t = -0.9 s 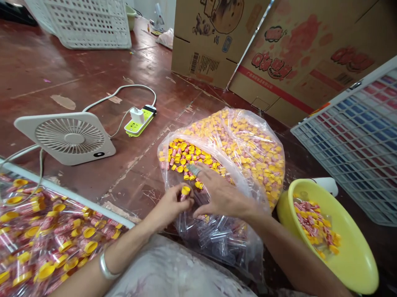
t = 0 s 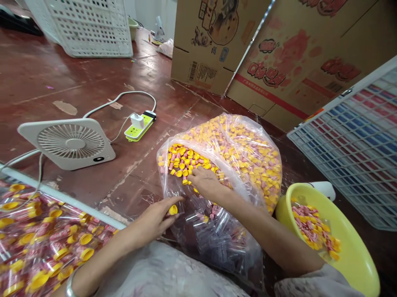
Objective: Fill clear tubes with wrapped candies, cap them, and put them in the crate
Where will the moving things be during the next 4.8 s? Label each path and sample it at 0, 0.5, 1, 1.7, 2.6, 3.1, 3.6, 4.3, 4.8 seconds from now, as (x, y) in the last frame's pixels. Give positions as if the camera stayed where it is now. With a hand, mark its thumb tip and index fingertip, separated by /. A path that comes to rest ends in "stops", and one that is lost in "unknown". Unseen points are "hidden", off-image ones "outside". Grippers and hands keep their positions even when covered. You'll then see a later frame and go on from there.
clear plastic tube: (170, 215) (165, 209) (172, 203) hidden (162, 208) (145, 213) hidden hidden hidden
pink candy with yellow cap: (173, 210) (168, 204) (174, 198) hidden (164, 203) (146, 208) hidden hidden hidden
candy tube with yellow cap: hidden hidden (183, 197) hidden (173, 202) (156, 204) hidden hidden hidden
candy tube with yellow cap: hidden hidden hidden hidden (181, 204) (166, 206) hidden hidden hidden
left hand: (175, 215)/(186, 203) (178, 208)/(178, 204) (188, 200)/(189, 201) (190, 221)/(195, 218) (184, 208)/(181, 210) (170, 216)/(170, 210) (116, 216)/(123, 209) (191, 204)/(196, 194) (192, 201)/(192, 202)
right hand: (196, 182)/(192, 182) (194, 182)/(196, 189) (179, 220)/(185, 200) (195, 179)/(195, 179) (183, 193)/(191, 197) (173, 232)/(171, 196) (207, 175)/(208, 179) (197, 189)/(201, 188) (213, 199)/(216, 202)

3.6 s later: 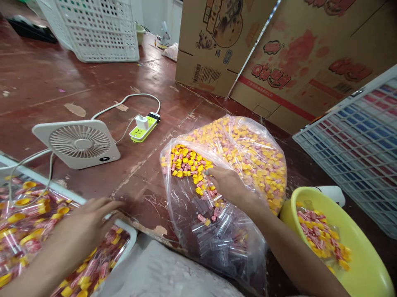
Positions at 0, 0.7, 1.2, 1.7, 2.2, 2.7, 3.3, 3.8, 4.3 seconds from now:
large clear plastic bag of candies and tubes: (225, 190) (225, 190) (225, 190) (225, 190) (225, 190) (225, 190) (218, 184) (219, 178) (217, 178)
left hand: (120, 214)/(127, 208) (193, 206)/(198, 195) (194, 203)/(194, 203) (200, 209)/(195, 203) unknown
right hand: (210, 176)/(210, 181) (199, 190)/(203, 190) (215, 201)/(218, 204) (208, 217)/(218, 221) (309, 208)/(311, 209) (365, 251)/(366, 249) (265, 237)/(275, 236) (266, 243)/(264, 247) (247, 216)/(247, 216)

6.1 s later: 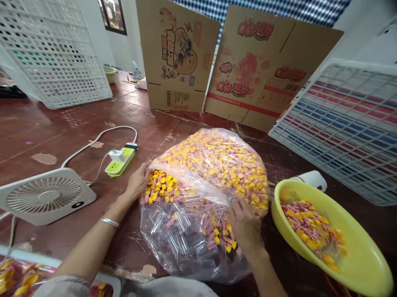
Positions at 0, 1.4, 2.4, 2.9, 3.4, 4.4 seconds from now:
large clear plastic bag of candies and tubes: (205, 200) (211, 210) stops
clear plastic tube: hidden hidden (156, 234) (163, 240) (153, 239) (141, 246)
pink candy with yellow cap: hidden hidden (184, 204) (163, 233) (154, 231) (143, 238)
left hand: (151, 168)/(151, 165) (187, 228)/(185, 222) (166, 242)/(163, 234) (170, 243)/(172, 233) (171, 236)/(166, 239) (163, 243)/(163, 236)
right hand: (230, 204)/(228, 203) (204, 214)/(207, 220) (174, 209)/(173, 204) (160, 247)/(170, 239) (174, 233)/(173, 201) (178, 204)/(175, 208)

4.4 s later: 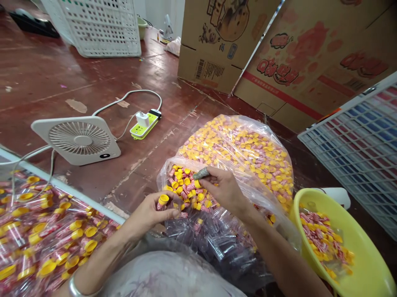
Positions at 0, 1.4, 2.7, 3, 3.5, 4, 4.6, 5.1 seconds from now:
pink candy with yellow cap: hidden hidden (165, 197) (178, 202) (163, 222) hidden hidden hidden
clear plastic tube: hidden hidden (186, 197) (187, 201) (170, 221) hidden hidden hidden
right hand: (200, 180)/(196, 183) (191, 196)/(195, 195) (188, 201)/(190, 196) (184, 206)/(190, 204) (166, 224)/(172, 224) (129, 245)/(134, 235) (200, 199)/(201, 198) (197, 197)/(201, 201)

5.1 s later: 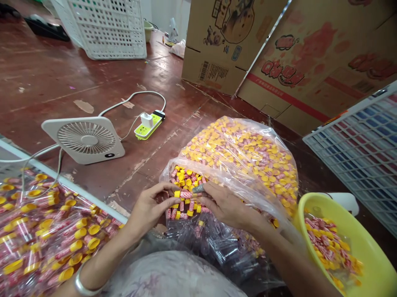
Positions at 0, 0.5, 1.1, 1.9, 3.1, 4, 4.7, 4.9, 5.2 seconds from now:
pink candy with yellow cap: (182, 195) (175, 223) (103, 244) hidden hidden hidden hidden hidden hidden
clear plastic tube: (197, 196) (183, 221) (112, 243) hidden hidden hidden hidden hidden hidden
pink candy with yellow cap: hidden hidden hidden hidden hidden hidden (186, 194) (195, 201) (195, 201)
clear plastic tube: hidden hidden hidden hidden hidden hidden (223, 193) (220, 197) (211, 204)
left hand: (183, 199)/(182, 192) (167, 172)/(187, 174) (127, 169)/(126, 165) (171, 192)/(176, 191) (183, 179)/(194, 183) (131, 196)/(134, 193) (190, 199)/(188, 196) (196, 205)/(191, 197) (194, 207)/(189, 197)
right hand: (201, 198)/(204, 203) (180, 224)/(190, 226) (119, 271)/(125, 245) (215, 203)/(220, 208) (186, 218)/(189, 221) (209, 204)/(204, 203) (221, 203)/(220, 193) (221, 200)/(219, 193) (218, 204)/(215, 193)

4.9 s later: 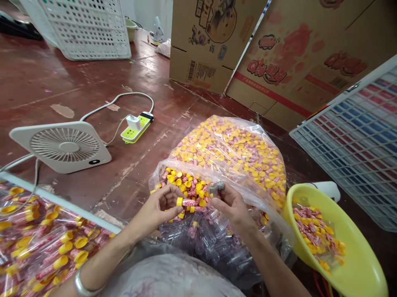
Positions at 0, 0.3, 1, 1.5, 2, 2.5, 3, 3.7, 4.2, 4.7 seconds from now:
pink candy with yellow cap: (185, 202) (185, 203) (178, 224) hidden hidden hidden hidden hidden hidden hidden
clear plastic tube: (210, 196) (201, 204) (188, 223) (168, 230) hidden hidden hidden hidden hidden hidden
pink candy with yellow cap: hidden hidden hidden hidden hidden hidden (186, 207) (181, 231) hidden hidden
clear plastic tube: hidden hidden hidden hidden hidden (214, 212) (202, 211) (188, 230) hidden hidden
left hand: (186, 207)/(181, 199) (184, 208)/(179, 198) (173, 175)/(191, 178) unknown
right hand: (210, 199)/(209, 192) (207, 203)/(205, 193) (183, 225)/(182, 217) (177, 226)/(183, 215) (222, 214)/(223, 218) (213, 216)/(219, 216) (200, 214)/(202, 217) (184, 233)/(191, 237) (192, 220)/(198, 215) (215, 211)/(214, 214)

